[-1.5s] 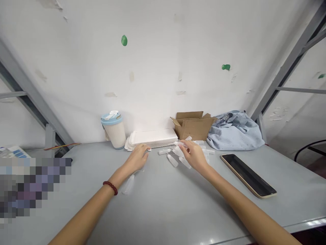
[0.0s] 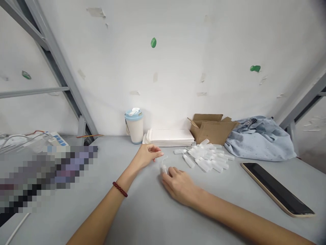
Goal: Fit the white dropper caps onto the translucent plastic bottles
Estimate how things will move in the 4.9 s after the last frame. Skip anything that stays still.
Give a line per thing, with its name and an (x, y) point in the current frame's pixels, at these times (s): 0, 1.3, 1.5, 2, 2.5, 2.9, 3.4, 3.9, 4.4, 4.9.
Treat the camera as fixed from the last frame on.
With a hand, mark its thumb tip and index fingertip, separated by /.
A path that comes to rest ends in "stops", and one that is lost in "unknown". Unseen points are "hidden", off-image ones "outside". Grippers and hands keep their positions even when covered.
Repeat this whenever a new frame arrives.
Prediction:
translucent plastic bottle: (164, 169) (182, 166) (183, 166) (184, 166) (182, 163) (183, 164) (186, 162) (188, 158) (188, 155) (189, 158)
white dropper cap: (159, 154) (178, 162) (178, 163) (179, 164) (177, 162) (179, 162) (182, 162) (184, 157) (184, 154) (185, 157)
left hand: (164, 153)/(161, 153) (179, 161)/(179, 168) (181, 164)/(182, 168) (182, 164)/(181, 169) (178, 158)/(173, 169) (181, 162)/(179, 166) (182, 161)/(175, 173) (176, 156)/(175, 161) (179, 159)/(177, 165) (180, 156)/(179, 164)
right hand: (164, 181)/(165, 180) (187, 171)/(189, 166) (187, 171)/(189, 166) (189, 171)/(190, 165) (181, 164)/(180, 163) (184, 158)/(189, 169) (186, 158)/(184, 167) (191, 149)/(195, 163) (191, 150)/(193, 160) (190, 151)/(189, 161)

